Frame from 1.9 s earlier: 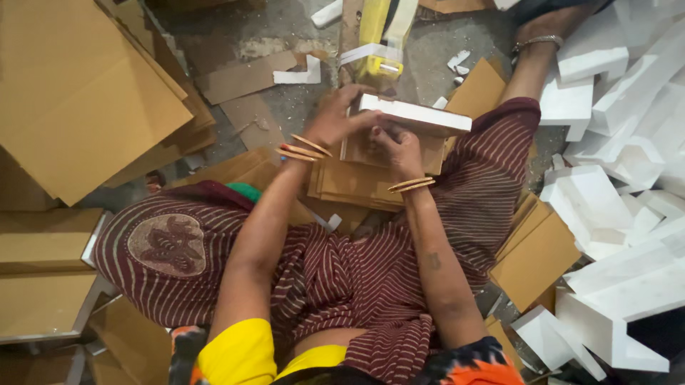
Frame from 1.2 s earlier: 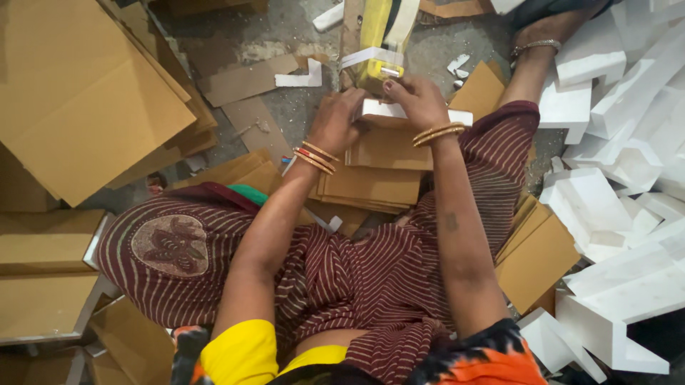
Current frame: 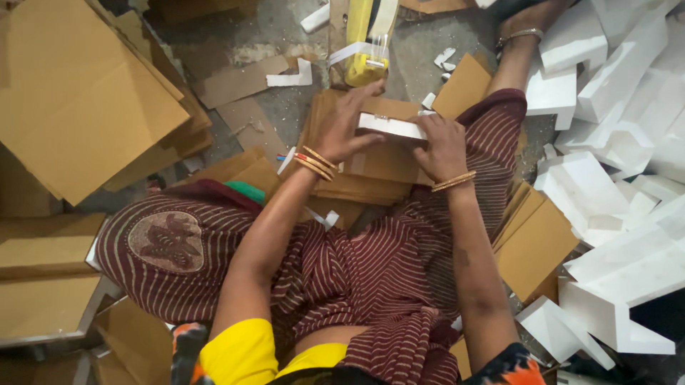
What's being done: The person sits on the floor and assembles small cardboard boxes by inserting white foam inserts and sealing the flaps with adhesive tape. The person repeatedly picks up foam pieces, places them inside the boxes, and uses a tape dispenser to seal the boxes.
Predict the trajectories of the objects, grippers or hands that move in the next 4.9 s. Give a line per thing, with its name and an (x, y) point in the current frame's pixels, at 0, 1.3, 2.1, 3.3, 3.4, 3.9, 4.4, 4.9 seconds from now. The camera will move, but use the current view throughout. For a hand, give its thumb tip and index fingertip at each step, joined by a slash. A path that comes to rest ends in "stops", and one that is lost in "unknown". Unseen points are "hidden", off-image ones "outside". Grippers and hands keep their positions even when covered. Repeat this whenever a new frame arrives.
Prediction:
taped cardboard and foam corner piece: (392, 145) (442, 157) hidden hidden hidden hidden hidden hidden
white L-shaped foam insert: (578, 195) (578, 195) (578, 195) (584, 140) (585, 133) (430, 163) (379, 179) (346, 175)
brown cardboard sheet: (369, 111) (369, 111) (369, 111) (369, 111) (369, 111) (369, 111) (369, 111) (399, 162)
left hand: (383, 140)/(378, 83) (362, 132)/(340, 83) (352, 134)/(353, 107) (347, 129)/(343, 93) (339, 126)/(338, 95) (340, 127)/(333, 98) (357, 117)/(354, 109) (337, 139)/(336, 118)
right hand: (416, 148)/(412, 122) (481, 202)/(488, 203) (261, 277)/(226, 223) unknown

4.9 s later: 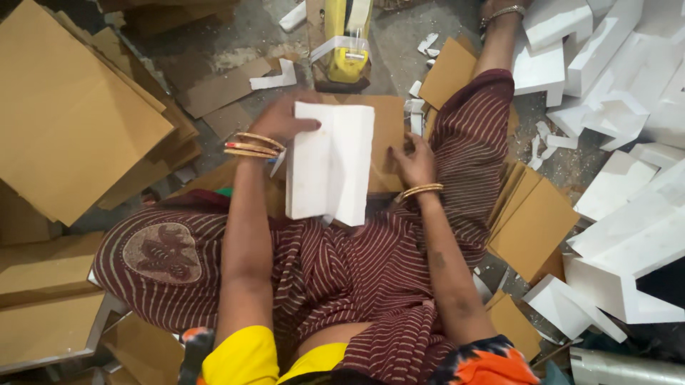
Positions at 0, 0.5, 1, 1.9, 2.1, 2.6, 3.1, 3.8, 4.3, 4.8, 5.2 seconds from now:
white L-shaped foam insert: (330, 163) (319, 169) (341, 127) (339, 133) (339, 137) (358, 136) (372, 136) (379, 139) (378, 138) (378, 138) (363, 110)
brown cardboard sheet: (383, 144) (377, 142) (373, 94) (365, 90) (357, 98) hidden hidden hidden hidden hidden hidden
creased brown cardboard sheet: (537, 228) (537, 228) (537, 228) (537, 228) (537, 228) (537, 228) (537, 228) (537, 228) (553, 219) (547, 211) (367, 154)
left hand: (315, 127)/(313, 106) (315, 126)/(320, 102) (306, 107)/(296, 93) (320, 125)/(308, 75) (324, 130)/(325, 97) (337, 129)/(327, 94) (346, 134)/(337, 107) (343, 134)/(341, 105) (344, 135)/(341, 105) (347, 130)/(347, 98) (340, 123)/(340, 107)
right hand: (393, 146)/(408, 132) (399, 147)/(407, 117) (377, 84)/(376, 74) (354, 129)/(343, 96) (348, 130)/(343, 101) (374, 130)/(394, 89) (375, 127)/(397, 92) (537, 228)/(571, 233) (561, 224)/(569, 217) (563, 195)/(567, 185) (366, 185)/(354, 162)

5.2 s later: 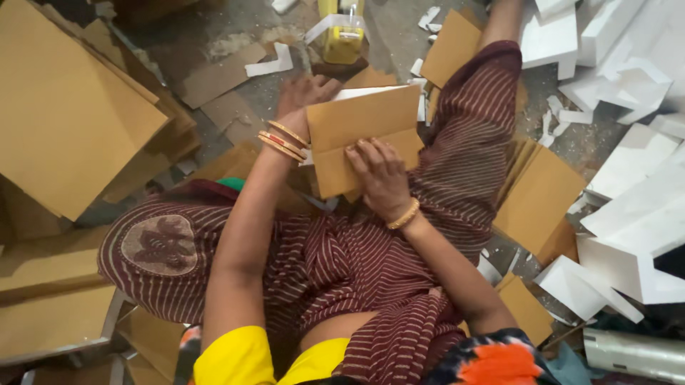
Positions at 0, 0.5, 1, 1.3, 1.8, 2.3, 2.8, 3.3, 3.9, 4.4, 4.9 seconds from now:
white L-shaped foam insert: (359, 93) (360, 103) (360, 99) (356, 96) (324, 87) (324, 84) (321, 79) (325, 80) (338, 92) (347, 101) (369, 92)
creased brown cardboard sheet: (364, 139) (363, 140) (354, 136) (352, 134) (337, 123) (333, 122) (334, 120) (337, 120) (343, 124) (346, 134) (364, 125)
left hand: (337, 108)/(336, 92) (353, 121)/(332, 95) (325, 120)/(328, 94) (323, 117)/(330, 90) (322, 105)/(314, 77) (317, 94)/(313, 71) (323, 99)/(310, 56) (314, 96)/(315, 65) (318, 97)/(326, 76) (333, 106)/(339, 86) (320, 108)/(325, 80)
right hand: (365, 171)/(352, 148) (321, 175)/(332, 133) (377, 133)/(382, 118) (388, 114)/(402, 75) (377, 96)/(368, 64) (366, 42)/(363, 49) (359, 98)/(361, 100) (384, 75)/(378, 60) (370, 76)/(361, 66) (380, 105)/(380, 82) (422, 67)/(409, 46)

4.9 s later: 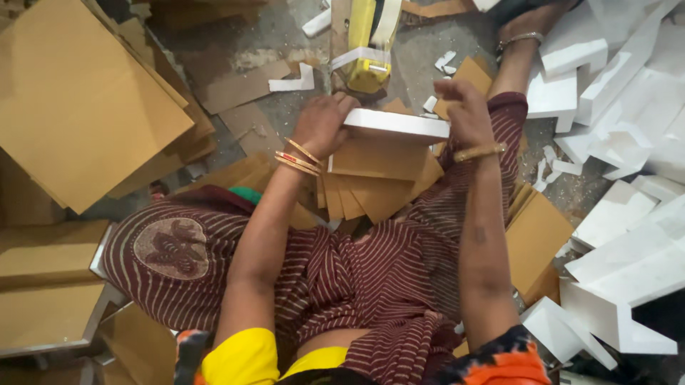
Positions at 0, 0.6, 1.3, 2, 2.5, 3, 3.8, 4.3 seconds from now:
white L-shaped foam insert: (394, 124) (401, 117) (405, 119) (395, 132) (392, 135) (418, 76) (350, 109) (348, 109)
creased brown cardboard sheet: (383, 153) (395, 148) (383, 154) (389, 161) (389, 164) (413, 132) (358, 142) (355, 144)
left hand: (346, 132)/(354, 107) (355, 125)/(366, 102) (361, 128)/(360, 107) (355, 137)/(361, 114) (359, 141)/(368, 117) (385, 133)/(369, 89) (346, 127)/(351, 103) (348, 122)/(355, 104)
right hand: (443, 107)/(433, 86) (370, 144)/(366, 139) (380, 137)/(385, 135) (380, 112)/(380, 114) (391, 127)/(401, 108) (426, 144)/(441, 127) (389, 51)/(383, 56) (378, 133)/(374, 132)

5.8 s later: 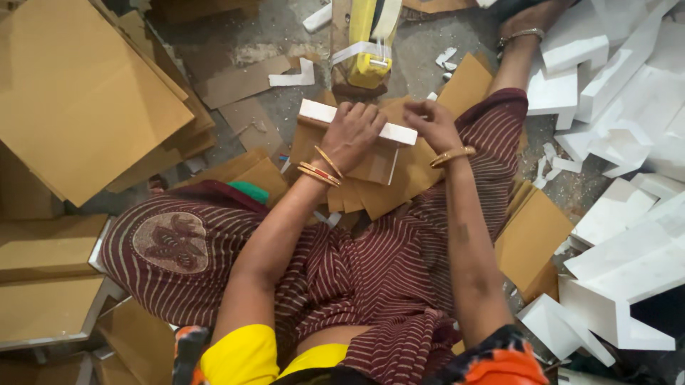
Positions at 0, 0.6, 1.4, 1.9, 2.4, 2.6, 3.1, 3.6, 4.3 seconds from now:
white L-shaped foam insert: (364, 124) (400, 121) (408, 116) (409, 110) (408, 106) (393, 108) (391, 115) (390, 135) (392, 131)
creased brown cardboard sheet: (369, 158) (387, 152) (374, 150) (405, 141) (379, 145) (385, 145) (384, 151) (382, 164) (378, 163)
left hand: (373, 131)/(378, 122) (339, 119)/(344, 104) (352, 115)/(352, 96) (363, 118)/(364, 93) (366, 126)/(361, 98) (349, 126)/(359, 97) (343, 125)/(355, 98) (344, 134)/(354, 109) (358, 140)/(366, 100)
right hand: (405, 120)/(401, 110) (455, 126)/(444, 105) (375, 126)/(373, 122) (372, 136)/(368, 127) (386, 129)/(387, 125) (394, 93)/(396, 88) (375, 86)/(376, 94) (379, 115)/(380, 114) (404, 153)/(407, 127)

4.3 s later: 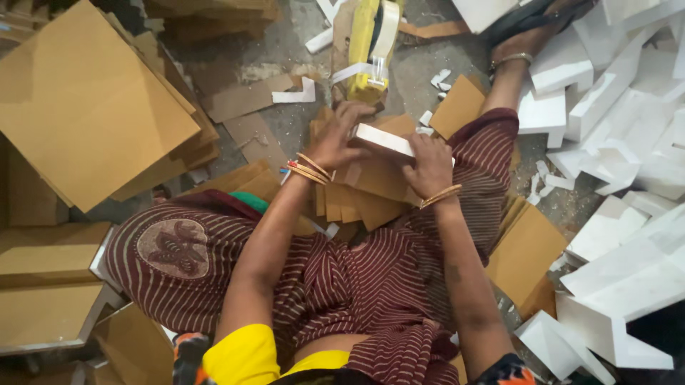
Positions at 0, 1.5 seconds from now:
left hand: (362, 151)/(369, 114) (351, 160)/(353, 131)
right hand: (405, 164)/(408, 140) (245, 306)/(213, 245)

